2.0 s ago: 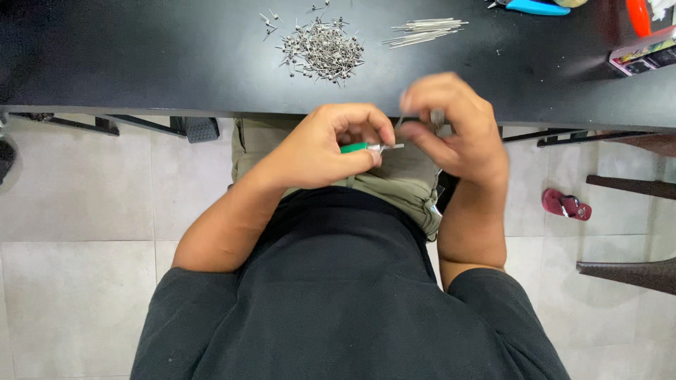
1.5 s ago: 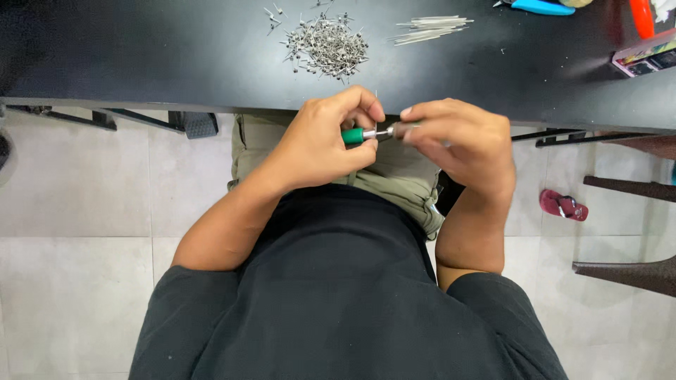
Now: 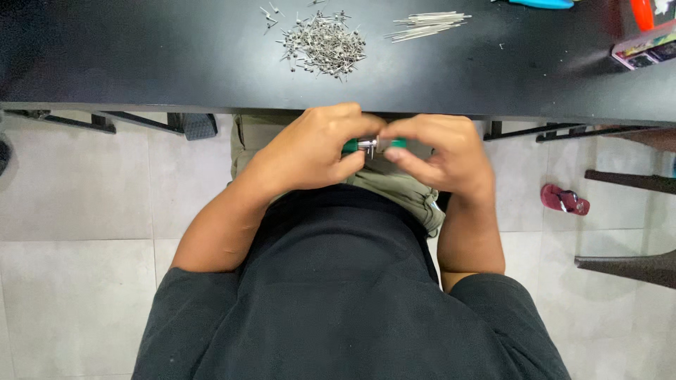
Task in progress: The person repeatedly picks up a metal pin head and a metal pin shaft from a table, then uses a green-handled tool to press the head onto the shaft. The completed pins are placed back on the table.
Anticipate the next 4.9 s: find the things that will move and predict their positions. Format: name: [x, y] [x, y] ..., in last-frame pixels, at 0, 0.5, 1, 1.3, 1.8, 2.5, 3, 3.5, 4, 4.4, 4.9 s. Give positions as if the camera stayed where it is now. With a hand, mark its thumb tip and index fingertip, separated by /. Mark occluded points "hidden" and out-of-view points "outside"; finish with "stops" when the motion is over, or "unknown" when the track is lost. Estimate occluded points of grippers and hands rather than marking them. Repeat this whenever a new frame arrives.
green-handled tool with thin metal rod: [359, 145] [345, 109] [304, 92] [332, 120] [353, 134] [370, 158] [359, 141] stops
green-handled tool with metal socket: [392, 145] [462, 66] hidden hidden hidden hidden [430, 121] [391, 146] [390, 145] [390, 145] [395, 141]
bunch of straight metal pin shafts: [429, 25] [429, 25] [419, 46] [423, 56] stops
thin metal pin shaft: hidden hidden hidden hidden hidden [398, 148] [381, 116] [378, 137] [369, 157] [369, 155] [375, 145]
left hand: [360, 153]/[381, 136] [360, 118]/[371, 64] [336, 80]/[327, 63] [357, 121]/[360, 105] [371, 137]/[379, 126] [372, 161]/[394, 141] [371, 147]/[383, 127] [370, 158]/[377, 138] [360, 148]/[366, 142] [360, 149]/[364, 143] [363, 146]/[387, 126]
right hand: [385, 150]/[382, 138] [446, 78]/[452, 33] [433, 41]/[433, 40] [450, 44]/[445, 49] [458, 35]/[449, 45] [402, 131]/[403, 132] [421, 128]/[416, 94] [393, 150]/[394, 164] [390, 150]/[390, 127] [387, 159]/[385, 140] [391, 145]/[391, 134]

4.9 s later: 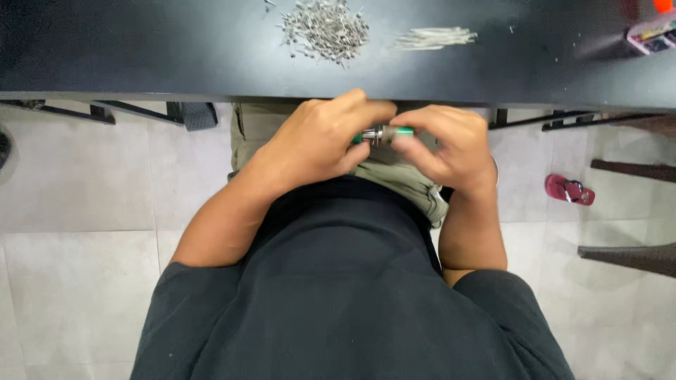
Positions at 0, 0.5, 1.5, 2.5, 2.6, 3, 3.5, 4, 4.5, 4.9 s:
green-handled tool with thin metal rod: [361, 136] [346, 100] [355, 124] [362, 142] [360, 141] [361, 128] [367, 136] [372, 135] [369, 136] [362, 129]
green-handled tool with metal socket: [397, 133] [476, 74] hidden hidden hidden [417, 124] [403, 137] [399, 135] [398, 133] [405, 127]
thin metal pin shaft: hidden hidden hidden [392, 135] [392, 131] [376, 106] [384, 128] [382, 135] [377, 140] [380, 125]
left hand: [364, 138]/[389, 117] [365, 110]/[372, 51] [379, 126]/[382, 109] [376, 148]/[397, 131] [373, 147]/[394, 130] [374, 136]/[377, 110] [384, 156]/[380, 121] [368, 129]/[381, 122] [366, 136]/[368, 134] [366, 136]/[394, 81]
right hand: [393, 137]/[394, 126] [464, 88]/[467, 44] [445, 41]/[446, 32] [392, 118]/[398, 122] [396, 119]/[398, 119] [406, 131]/[409, 121] [413, 116]/[417, 156] [407, 116]/[406, 152] [394, 141]/[392, 119] [402, 130]/[398, 120]

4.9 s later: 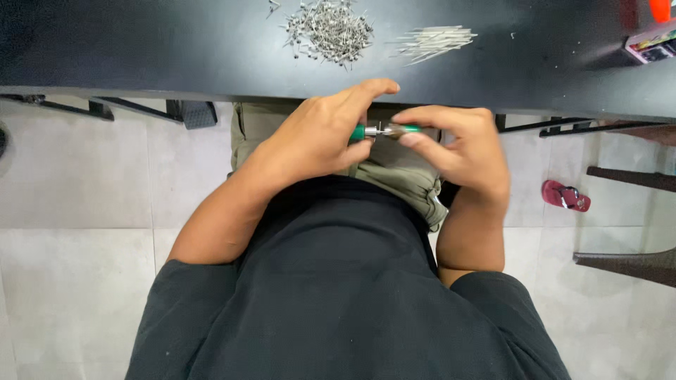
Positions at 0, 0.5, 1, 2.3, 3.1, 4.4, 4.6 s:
green-handled tool with thin metal rod: [361, 132] [295, 53] [355, 127] [361, 141] [366, 140] [366, 139] [360, 129]
green-handled tool with metal socket: [404, 131] hidden hidden [430, 101] [403, 141] [398, 140] [416, 125]
thin metal pin shaft: hidden hidden hidden [389, 119] [383, 131] [383, 139] [379, 125]
left hand: [366, 139]/[394, 85] [330, 46]/[308, 14] [376, 129]/[384, 114] [375, 146]/[391, 126] [379, 154]/[379, 121] [368, 140]/[397, 102] [367, 146]/[394, 76]
right hand: [401, 134]/[397, 124] [448, 60]/[450, 44] [444, 47]/[446, 43] [408, 110]/[403, 83] [417, 121]/[416, 157] [401, 122]/[407, 165] [414, 129]/[409, 110]

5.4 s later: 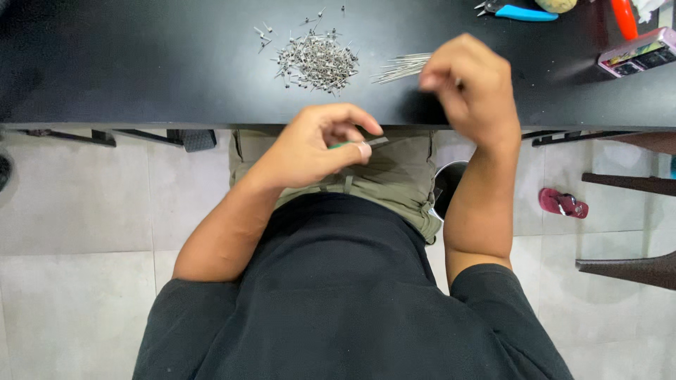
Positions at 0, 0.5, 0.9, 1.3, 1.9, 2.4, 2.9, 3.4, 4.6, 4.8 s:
green-handled tool with thin metal rod: [346, 146] [359, 163] [353, 145] [352, 156] [352, 157] [353, 158] [355, 157] [305, 99] [357, 162] [353, 151]
green-handled tool with metal socket: hidden hidden [407, 141] [385, 153] [387, 154] [388, 157] [387, 156] [477, 75] [432, 114] [424, 121]
thin metal pin shaft: hidden [383, 158] [367, 125] [371, 149] [368, 169] [368, 161] [372, 156] hidden hidden hidden
thin metal pin shaft: hidden hidden hidden hidden hidden hidden hidden hidden [385, 156] [374, 130]
left hand: [370, 149]/[378, 135] [375, 169]/[392, 156] [366, 155]/[369, 129] [361, 165]/[372, 146] [358, 160]/[376, 139] [359, 163]/[383, 135] [357, 159]/[383, 119] [337, 94]/[324, 53] [370, 169]/[391, 153] [365, 158]/[375, 134]
right hand: [430, 68]/[427, 81] [378, 153]/[391, 152] [397, 146]/[400, 134] [386, 162]/[390, 174] [382, 162]/[380, 152] [390, 142]/[396, 168] [389, 139]/[393, 177] [451, 74]/[446, 57] [388, 138]/[392, 142] [413, 128]/[406, 100]

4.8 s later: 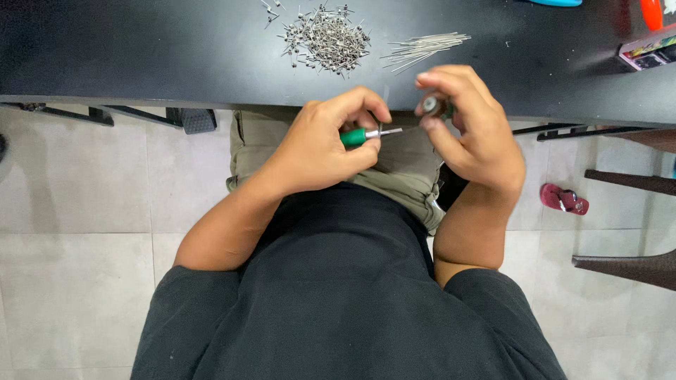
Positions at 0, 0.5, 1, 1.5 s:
green-handled tool with metal socket: [436, 107] [403, 128] [398, 142] [396, 137]
thin metal pin shaft: [383, 114] [376, 116] [381, 141] [373, 148]
left hand: [373, 144]/[385, 119] [368, 145]/[377, 124] [365, 143]/[377, 130] [364, 140]/[369, 136]
right hand: [423, 114]/[418, 84] [403, 132]/[405, 147] [406, 116]/[414, 157] [392, 151]/[390, 136]

